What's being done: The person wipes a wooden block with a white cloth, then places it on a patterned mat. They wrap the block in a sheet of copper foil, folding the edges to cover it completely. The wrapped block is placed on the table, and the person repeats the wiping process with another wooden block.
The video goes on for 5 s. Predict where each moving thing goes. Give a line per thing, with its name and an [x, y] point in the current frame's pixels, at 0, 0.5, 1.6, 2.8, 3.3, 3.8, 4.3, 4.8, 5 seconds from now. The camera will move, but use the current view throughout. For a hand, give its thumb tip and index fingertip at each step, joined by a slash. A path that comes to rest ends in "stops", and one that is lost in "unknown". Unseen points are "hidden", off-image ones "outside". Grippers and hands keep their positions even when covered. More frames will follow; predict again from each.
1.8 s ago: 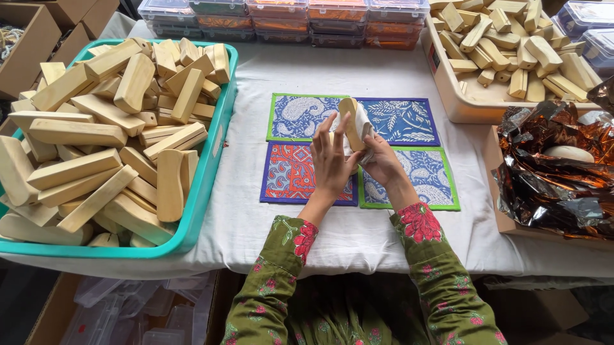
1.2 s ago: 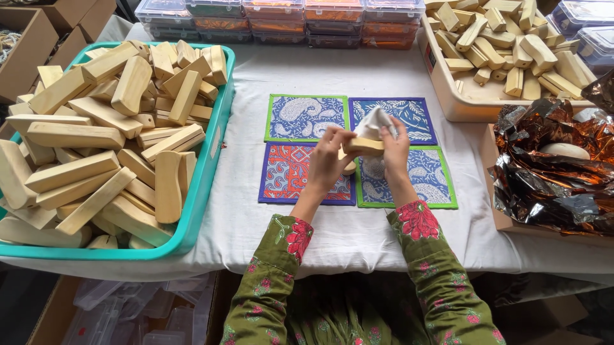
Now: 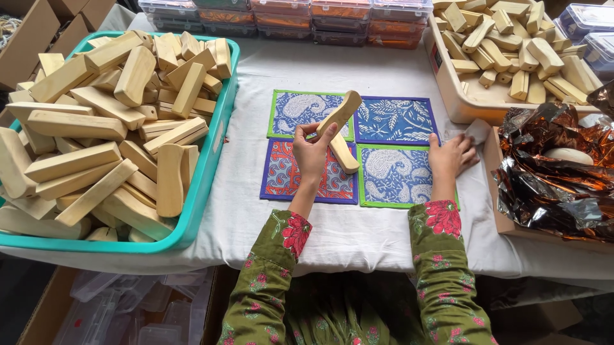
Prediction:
curved wooden block: [339, 116] [353, 123] [338, 132] [320, 114] [351, 125] [351, 147] stops
curved wooden block: [344, 155] [344, 155] [376, 136] [358, 140] [354, 155] stops
left hand: [334, 125]/[321, 126] [345, 131]/[332, 130] [339, 141]/[326, 122] [314, 117]/[292, 107] [340, 128]/[330, 114] [336, 158]/[335, 137] [333, 162]/[337, 136] [337, 161]/[337, 131] [336, 160]/[341, 136]
right hand: [432, 136]/[466, 133] [369, 125]/[365, 115] [368, 127]/[376, 112] [363, 138]/[369, 124] [368, 140]/[377, 111] [369, 160]/[364, 138] stops

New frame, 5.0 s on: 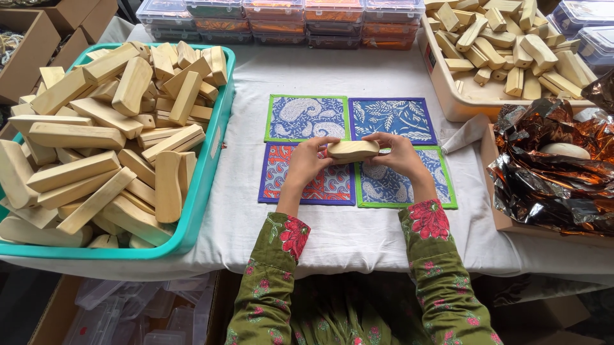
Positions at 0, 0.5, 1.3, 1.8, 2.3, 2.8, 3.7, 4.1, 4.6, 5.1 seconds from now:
left hand: [335, 162]/[339, 138] [332, 158]/[338, 137] [344, 159]/[336, 138] [333, 160]/[337, 137] [333, 157]/[337, 134] [337, 159]/[342, 136] [346, 155]/[338, 132] [338, 139]/[334, 133] stops
right hand: [366, 164]/[362, 140] [367, 163]/[364, 140] [427, 139]/[439, 128] [411, 137]/[437, 125] [370, 163]/[369, 138] [371, 163]/[365, 139] [365, 149]/[369, 127] [490, 103]/[500, 93] [565, 164]/[572, 158] [584, 149]/[593, 150]

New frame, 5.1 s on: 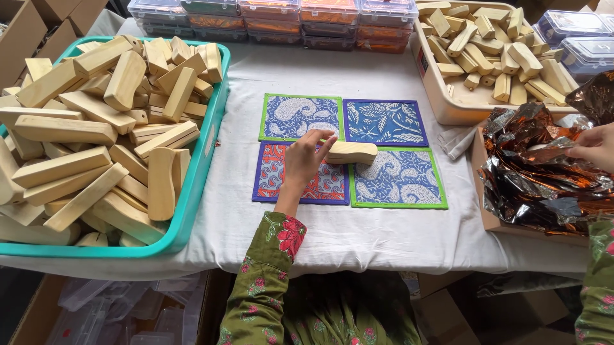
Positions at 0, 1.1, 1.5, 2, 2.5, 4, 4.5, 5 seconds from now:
curved wooden block: [351, 149] [351, 149] [351, 149] [351, 149] [351, 149] [351, 149] [353, 150] [399, 116]
curved wooden block: [351, 159] [351, 159] [351, 159] [351, 159] [351, 159] [351, 159] [351, 158] [390, 123]
copper and silver foil sheet: [547, 153] [549, 147] [557, 144] [474, 64] [345, 102] [336, 91] [310, 99] [344, 119]
left hand: [335, 139]/[331, 135] [337, 140]/[333, 135] [337, 140]/[334, 136] [338, 139]/[333, 134] [329, 135]/[306, 105] [338, 143]/[352, 130] [334, 141]/[342, 128] [345, 166]/[354, 155]
right hand: [566, 152]/[574, 153] [573, 136]/[580, 144] [555, 137]/[557, 139] [518, 72]/[534, 67] [375, 125]/[382, 120] [383, 124]/[386, 105] [357, 163]/[354, 140] [390, 132]/[404, 112]

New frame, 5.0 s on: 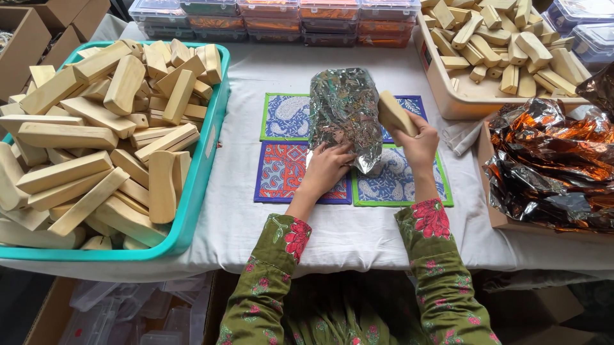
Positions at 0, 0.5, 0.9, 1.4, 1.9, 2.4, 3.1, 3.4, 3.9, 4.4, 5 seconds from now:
curved wooden block: [399, 113] [381, 120] [362, 125] [371, 129] [354, 147] [350, 147] stops
curved wooden block: [390, 120] [371, 126] [354, 133] [364, 138] [350, 156] [349, 155] stops
left hand: [346, 165]/[355, 154] [366, 176]/[361, 160] [367, 178]/[361, 162] [364, 164]/[359, 152] [330, 156]/[337, 134] [331, 164]/[331, 135] [331, 164]/[329, 135] [332, 161]/[331, 137] [333, 162]/[331, 138] [344, 181]/[343, 164] [345, 177]/[341, 169]
right hand: [391, 129]/[405, 109] [380, 139]/[382, 114] [363, 144]/[366, 121] [368, 142]/[379, 124] [354, 160]/[360, 140] [354, 167]/[357, 142] [358, 167]/[359, 137] stops

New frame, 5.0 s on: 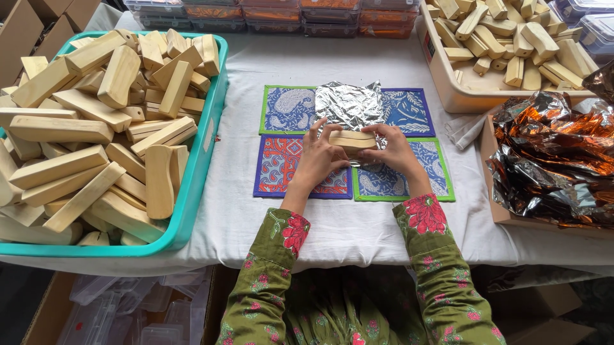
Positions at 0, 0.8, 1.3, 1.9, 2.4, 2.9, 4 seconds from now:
copper and silver foil sheet: [349, 117] [349, 116] [350, 115] [353, 116] [348, 125] [344, 135] [353, 132]
left hand: [348, 170]/[344, 163] [343, 161]/[341, 132] [336, 149]/[340, 130] [342, 153]/[338, 128] [342, 157]/[338, 137] [340, 145]/[328, 145] [354, 157]/[348, 146]
right hand: [361, 155]/[362, 131] [363, 157]/[362, 130] [363, 153]/[363, 129] [367, 146]/[366, 132] [367, 147]/[367, 141] [369, 140]/[368, 143] [376, 129]/[378, 121]

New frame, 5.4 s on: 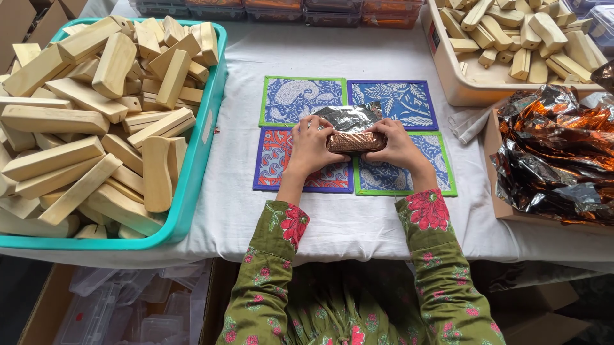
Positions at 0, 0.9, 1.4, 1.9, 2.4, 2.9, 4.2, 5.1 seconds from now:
copper and silver foil sheet: [352, 129] [352, 131] [353, 131] [353, 135] [350, 141] [352, 143] [356, 142] [345, 138]
left hand: [346, 161]/[336, 136] [329, 128]/[329, 124] [340, 133]/[320, 105] [340, 131]/[326, 109] [328, 140]/[295, 111] [322, 136]/[295, 115] [350, 145]/[351, 135] [299, 115]/[294, 102]
right hand: [367, 159]/[367, 135] [368, 160]/[373, 133] [363, 163]/[373, 132] [370, 139]/[387, 96] [369, 138]/[367, 130] [369, 139]/[368, 131] [369, 146]/[365, 134] [369, 136]/[366, 129]

